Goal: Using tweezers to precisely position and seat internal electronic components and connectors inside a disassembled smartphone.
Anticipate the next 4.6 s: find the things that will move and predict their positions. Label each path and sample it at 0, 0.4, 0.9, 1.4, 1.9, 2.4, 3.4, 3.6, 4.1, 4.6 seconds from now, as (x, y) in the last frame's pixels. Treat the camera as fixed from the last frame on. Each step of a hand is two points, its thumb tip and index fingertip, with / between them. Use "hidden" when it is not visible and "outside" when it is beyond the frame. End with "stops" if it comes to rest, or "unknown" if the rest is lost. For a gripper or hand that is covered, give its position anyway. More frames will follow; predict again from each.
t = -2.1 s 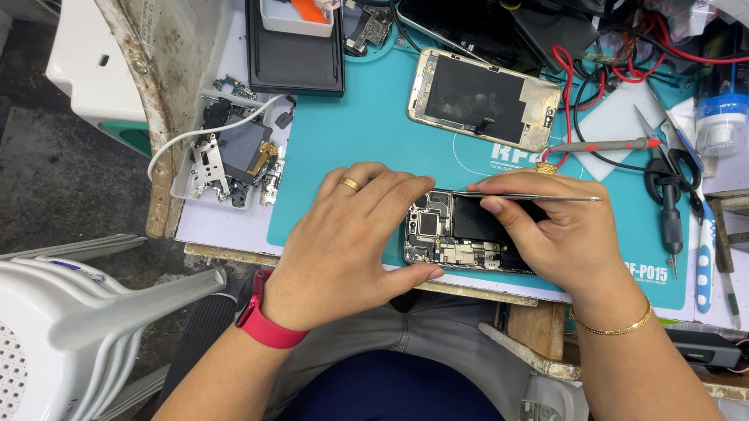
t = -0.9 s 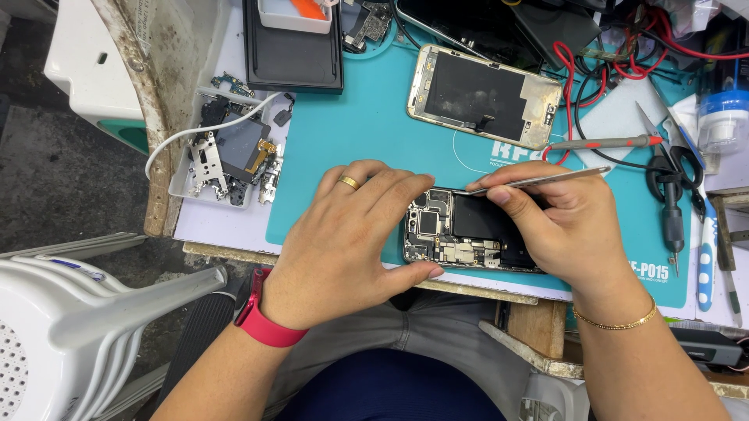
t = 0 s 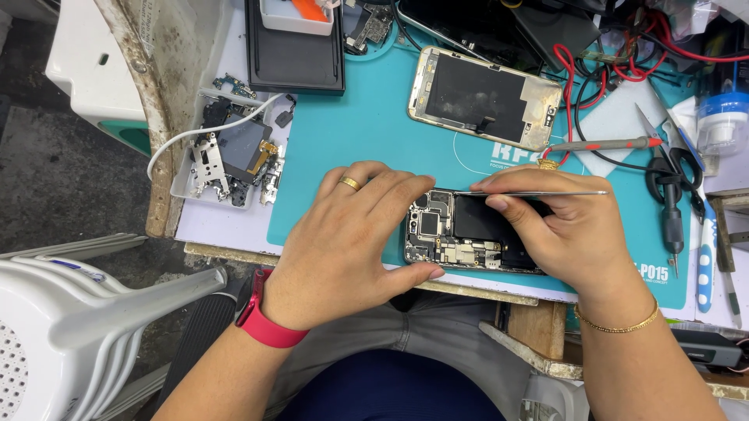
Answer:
metal tweezers: (532, 193) (536, 189) (539, 190) (536, 193) (537, 188) (535, 193) (537, 179) (540, 178) (541, 178) (534, 193)

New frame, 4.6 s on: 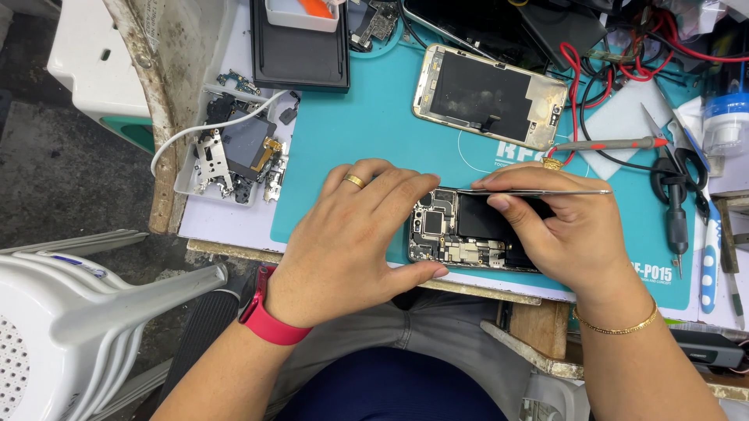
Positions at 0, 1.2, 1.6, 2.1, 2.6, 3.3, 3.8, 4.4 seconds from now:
metal tweezers: (538, 192) (548, 174) (546, 171) (546, 170) (550, 168) (540, 186) (537, 191) (541, 183)
left hand: (449, 274)/(433, 181) (450, 273)/(434, 183) (437, 216)/(440, 165) (439, 179)/(482, 177) (429, 183)/(482, 172) (434, 253)/(471, 248) (389, 198)/(408, 167) (393, 197)/(405, 164)
right hand: (493, 192)/(483, 189) (501, 180)/(489, 186) (502, 179)/(490, 185) (501, 178)/(493, 184) (505, 176)/(499, 174) (499, 190)/(487, 187) (495, 191)/(486, 189) (497, 185)/(484, 189)

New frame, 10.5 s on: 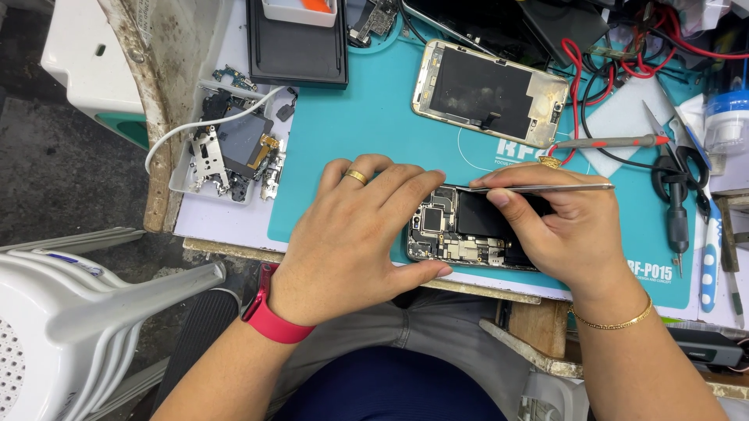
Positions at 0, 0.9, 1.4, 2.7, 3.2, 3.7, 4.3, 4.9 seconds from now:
metal tweezers: (538, 188) (543, 182) (538, 185) (556, 172) (547, 184) (527, 243) (537, 227) (540, 191)
left hand: (454, 273)/(437, 178) (452, 272)/(436, 178) (452, 278)/(434, 173) (446, 279)/(439, 180) (447, 277)/(441, 179) (435, 229)/(427, 215) (390, 210)/(394, 223) (452, 257)/(432, 166)
right hand: (492, 188)/(484, 186) (499, 184)/(488, 187) (493, 183)/(483, 185) (507, 177)/(499, 180) (502, 185)/(491, 185) (473, 241)/(471, 226) (486, 222)/(483, 208) (497, 189)/(488, 188)

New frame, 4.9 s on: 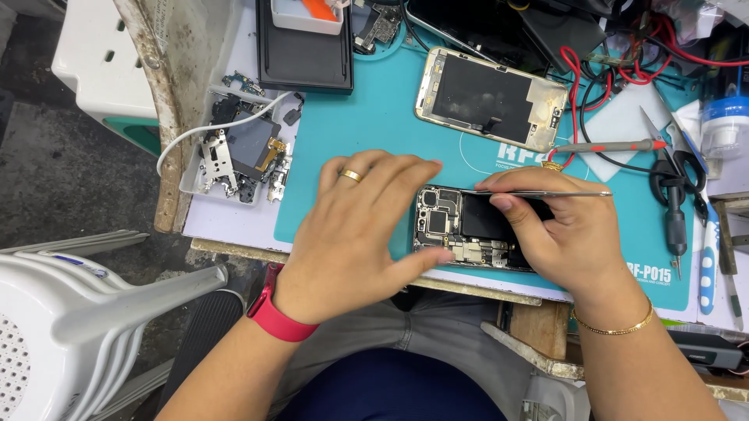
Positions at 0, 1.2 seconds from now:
left hand: (454, 257)/(434, 169) (454, 281)/(438, 173)

